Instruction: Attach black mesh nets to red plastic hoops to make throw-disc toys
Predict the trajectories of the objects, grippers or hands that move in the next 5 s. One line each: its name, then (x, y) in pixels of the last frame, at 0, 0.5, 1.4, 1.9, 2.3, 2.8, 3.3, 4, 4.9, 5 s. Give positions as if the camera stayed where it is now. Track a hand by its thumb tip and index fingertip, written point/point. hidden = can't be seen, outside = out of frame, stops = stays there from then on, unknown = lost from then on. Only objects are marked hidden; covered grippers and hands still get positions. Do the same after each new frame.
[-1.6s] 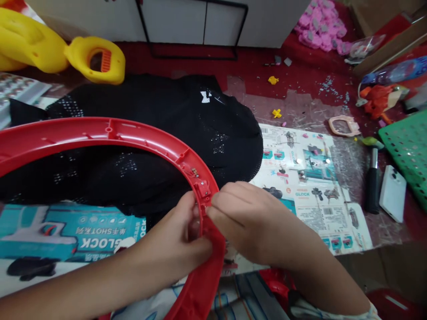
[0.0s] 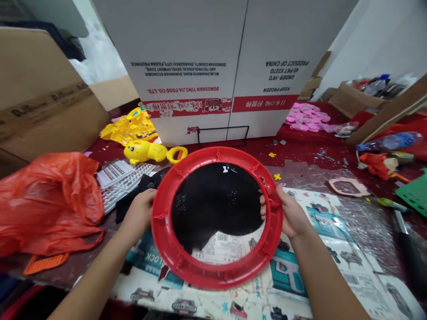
red plastic hoop: (217, 218) (223, 233) (229, 235) (229, 235) (229, 235) (214, 236) (221, 263) (203, 241) stops
black mesh net: hidden (139, 172) (295, 235) (242, 246) (245, 280) (253, 290) (238, 284) (195, 234) (201, 231) (201, 232)
left hand: (170, 196)/(168, 195) (124, 135)/(132, 141) (242, 263)/(255, 231) (220, 255)/(213, 236) unknown
right hand: (276, 184)/(261, 192) (269, 186)/(265, 193) (304, 215)/(288, 214) (257, 215)/(242, 207) (258, 286)/(238, 265) (243, 261)/(236, 253) (212, 242)/(212, 241) (193, 212)/(190, 210) (199, 199)/(198, 205) (199, 199)/(199, 206)

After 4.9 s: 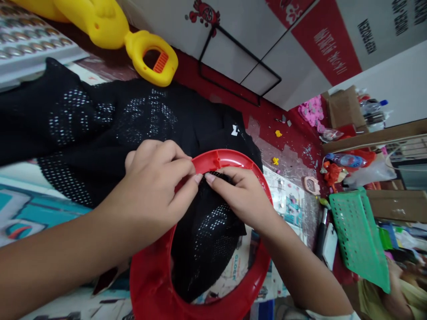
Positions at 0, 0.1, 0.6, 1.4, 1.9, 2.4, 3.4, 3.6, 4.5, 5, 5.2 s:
red plastic hoop: (202, 242) (202, 242) (203, 244) (205, 246) (206, 245) (204, 246) (202, 246) (202, 247) (206, 251) (217, 237) (217, 231)
black mesh net: (206, 236) (206, 236) (205, 238) (212, 236) (212, 235) (210, 235) (212, 227) (212, 228) (217, 235) (227, 231) (227, 223)
left hand: (194, 171)/(193, 183) (195, 171)/(193, 182) (195, 171)/(191, 182) (196, 185)/(211, 178) (195, 185)/(212, 176) (193, 185)/(209, 176) (195, 187)/(207, 178) (195, 187)/(208, 177) (204, 186)/(204, 180) (250, 164)/(239, 168) (238, 171)/(237, 170)
right hand: (205, 176)/(200, 184) (204, 175)/(201, 185) (206, 178)/(209, 191) (223, 169)/(222, 179) (223, 166)/(231, 184) (217, 166)/(228, 185) (232, 165)/(232, 172) (232, 166)/(233, 173) (247, 180)/(239, 182) (253, 182)/(241, 180) (253, 182)/(241, 174)

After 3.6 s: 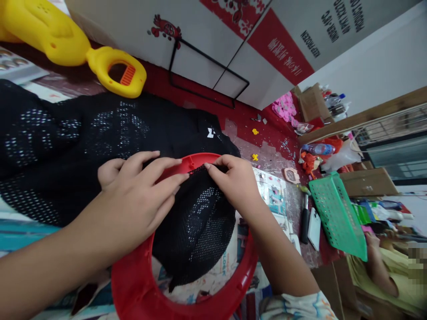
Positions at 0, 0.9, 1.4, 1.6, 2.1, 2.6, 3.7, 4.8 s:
red plastic hoop: (187, 244) (194, 249) (206, 231) (206, 225) stops
black mesh net: (193, 224) (198, 230) (208, 225) (208, 218) stops
left hand: (172, 188)/(186, 178) (179, 185)/(181, 180) (225, 161)/(215, 166) (216, 168)/(214, 167) (221, 163)/(215, 167) (221, 164)/(214, 169) (221, 170)/(227, 171) (217, 172)/(223, 169)
right hand: (208, 165)/(210, 171) (223, 175)/(217, 178) (230, 177)/(219, 176) (231, 176)/(219, 171) (230, 175)/(217, 167) (227, 176)/(217, 172) (236, 172)/(230, 177) (240, 179)/(238, 182)

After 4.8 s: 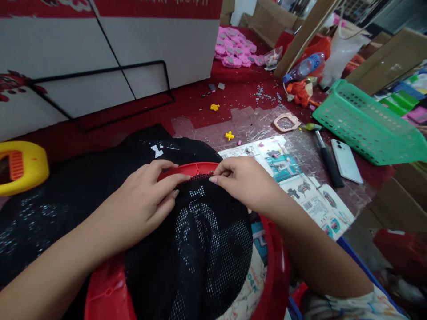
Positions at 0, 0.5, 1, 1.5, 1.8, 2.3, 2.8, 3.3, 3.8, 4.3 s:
red plastic hoop: (189, 262) (188, 261) (190, 265) (194, 276) (194, 278) (186, 296) (205, 273) (195, 280) (183, 256) (176, 259)
black mesh net: (189, 249) (190, 248) (190, 251) (192, 256) (190, 258) (184, 274) (186, 271) (179, 292) (173, 259) (167, 260)
left hand: (175, 190)/(187, 178) (174, 192)/(192, 176) (174, 194)/(195, 179) (171, 197)/(197, 180) (173, 198)/(198, 179) (148, 205)/(166, 166) (128, 233)/(114, 198) (141, 187)/(153, 174) (149, 194)/(151, 191) (147, 188)/(144, 201)
right hand: (213, 177)/(214, 180) (217, 172)/(216, 178) (217, 172)/(215, 179) (214, 175)/(214, 178) (213, 178)/(213, 176) (218, 199)/(221, 198) (175, 209)/(187, 197) (163, 215)/(175, 209) (174, 189)/(166, 192) (171, 203)/(153, 206)

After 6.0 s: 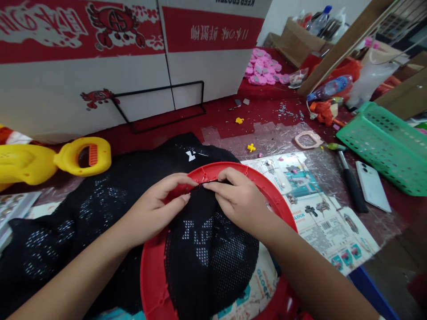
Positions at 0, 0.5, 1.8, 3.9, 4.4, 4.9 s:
red plastic hoop: (220, 254) (220, 257) (221, 259) (234, 309) (228, 291) (218, 284)
black mesh net: (211, 251) (211, 253) (213, 250) (220, 306) (212, 284) (205, 277)
right hand: (216, 186)/(203, 186) (216, 184)/(202, 182) (223, 174)/(223, 180) (219, 235)/(205, 234) (209, 206)/(212, 210) (207, 204)/(207, 207)

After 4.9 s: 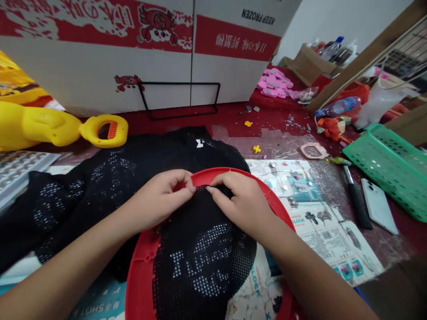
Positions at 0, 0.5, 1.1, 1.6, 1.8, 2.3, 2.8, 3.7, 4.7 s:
red plastic hoop: (212, 263) (214, 265) (214, 268) (214, 270) (216, 273) (220, 292) (227, 266) (222, 259) (222, 260)
black mesh net: (200, 254) (202, 254) (200, 255) (200, 257) (199, 262) (199, 281) (207, 252) (204, 245) (206, 242)
left hand: (195, 188)/(190, 193) (193, 190)/(191, 193) (193, 190)/(191, 194) (197, 188)/(198, 187) (203, 191)/(209, 188) (205, 182)/(201, 178) (215, 185)/(206, 188) stops
right hand: (211, 186)/(210, 190) (217, 186)/(216, 191) (218, 180)/(218, 187) (215, 178)/(217, 185) (216, 178)/(217, 184) (219, 200)/(223, 208) (231, 191)/(218, 191) (228, 186)/(222, 190) (244, 180)/(235, 172)

